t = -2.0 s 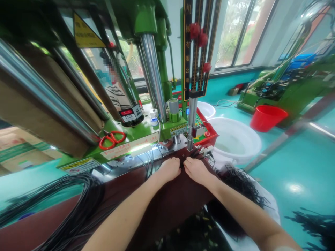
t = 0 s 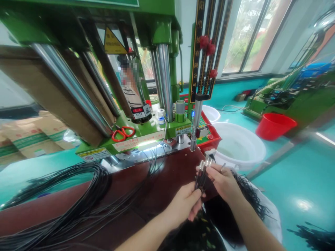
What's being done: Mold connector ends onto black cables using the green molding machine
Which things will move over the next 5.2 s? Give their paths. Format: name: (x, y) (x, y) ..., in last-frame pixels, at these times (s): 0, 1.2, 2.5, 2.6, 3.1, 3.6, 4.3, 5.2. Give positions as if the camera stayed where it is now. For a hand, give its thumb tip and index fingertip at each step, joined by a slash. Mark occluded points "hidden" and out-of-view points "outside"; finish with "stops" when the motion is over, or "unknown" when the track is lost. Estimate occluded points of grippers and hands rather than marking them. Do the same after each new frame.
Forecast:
bunch of black cables with metal connectors: (200, 181) (162, 188) (181, 195) (177, 193) (181, 196) (180, 197) (177, 195) (171, 195)
left hand: (203, 189)/(204, 197) (162, 171)/(166, 177) (186, 172)/(185, 177) (180, 168)/(181, 174) (188, 174)/(186, 180) (188, 174)/(184, 180) (181, 168)/(178, 173) (171, 163)/(172, 169)
right hand: (208, 165)/(202, 160) (173, 154)/(167, 155) (193, 171)/(188, 167) (195, 170)/(191, 165) (193, 171)/(189, 166) stops

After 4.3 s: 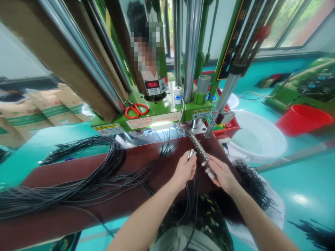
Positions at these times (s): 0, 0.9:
bunch of black cables with metal connectors: (191, 180) (184, 179)
left hand: (197, 154)/(192, 159) (186, 148)/(186, 154)

